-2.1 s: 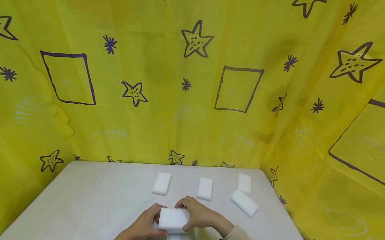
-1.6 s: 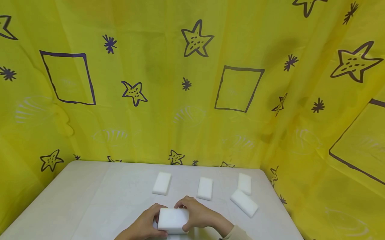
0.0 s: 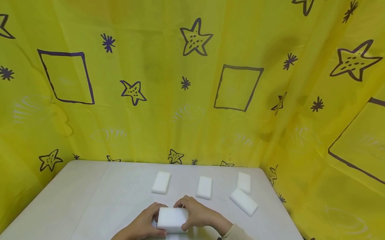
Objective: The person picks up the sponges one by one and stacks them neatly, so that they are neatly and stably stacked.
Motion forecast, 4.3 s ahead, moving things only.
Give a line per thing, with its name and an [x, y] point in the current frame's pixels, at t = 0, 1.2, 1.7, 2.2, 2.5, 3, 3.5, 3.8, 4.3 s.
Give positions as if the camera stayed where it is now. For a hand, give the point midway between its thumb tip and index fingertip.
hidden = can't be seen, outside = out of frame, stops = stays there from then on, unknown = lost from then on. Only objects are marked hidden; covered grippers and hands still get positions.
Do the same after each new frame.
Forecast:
right hand: [181, 221] [181, 220] [188, 201] [206, 185] stops

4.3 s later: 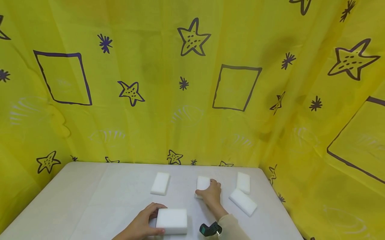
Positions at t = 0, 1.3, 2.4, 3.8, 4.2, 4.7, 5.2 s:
white rectangular sponge: [203, 187] [200, 188] [197, 191] [195, 195] [193, 197] [190, 200] [187, 204]
right hand: [206, 187] [204, 191] [202, 197] [201, 201] [199, 203] [196, 205] [194, 208]

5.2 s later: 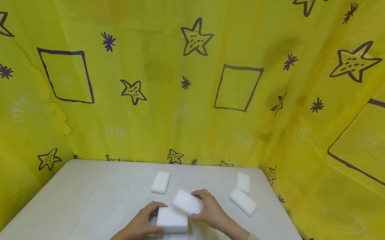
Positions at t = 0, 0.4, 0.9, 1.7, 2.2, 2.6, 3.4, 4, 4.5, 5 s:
white rectangular sponge: [188, 203] [184, 206] [181, 209] [177, 212] [174, 214] stops
right hand: [194, 207] [191, 210] [187, 213] [183, 216] [181, 217] stops

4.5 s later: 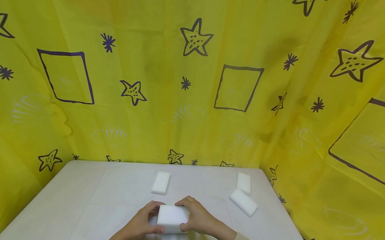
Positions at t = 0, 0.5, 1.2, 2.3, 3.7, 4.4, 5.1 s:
right hand: [180, 218] [180, 217] [193, 209] [249, 199] [248, 204] [247, 205] [244, 204]

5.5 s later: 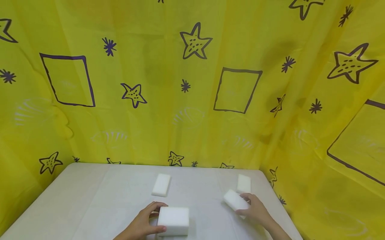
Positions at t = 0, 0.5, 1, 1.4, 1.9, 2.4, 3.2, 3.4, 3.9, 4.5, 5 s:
white rectangular sponge: [236, 202] [233, 201] [231, 200] [229, 199] [225, 199] [219, 198] [212, 198] [209, 199] [204, 199] [199, 201] [193, 203]
right hand: [241, 205] [238, 205] [236, 204] [234, 203] [230, 204] [224, 202] [216, 203] [214, 203] [208, 203] [203, 205] [197, 207]

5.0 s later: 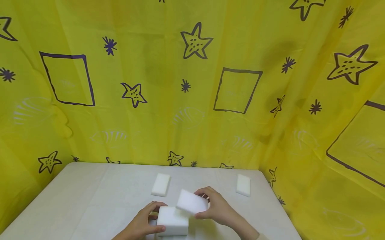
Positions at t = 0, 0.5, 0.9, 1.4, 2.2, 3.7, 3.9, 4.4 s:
white rectangular sponge: [192, 203] [188, 203] [184, 204] [182, 206] [177, 209] [174, 214] stops
right hand: [197, 207] [193, 207] [190, 208] [187, 211] [182, 214] [179, 217] stops

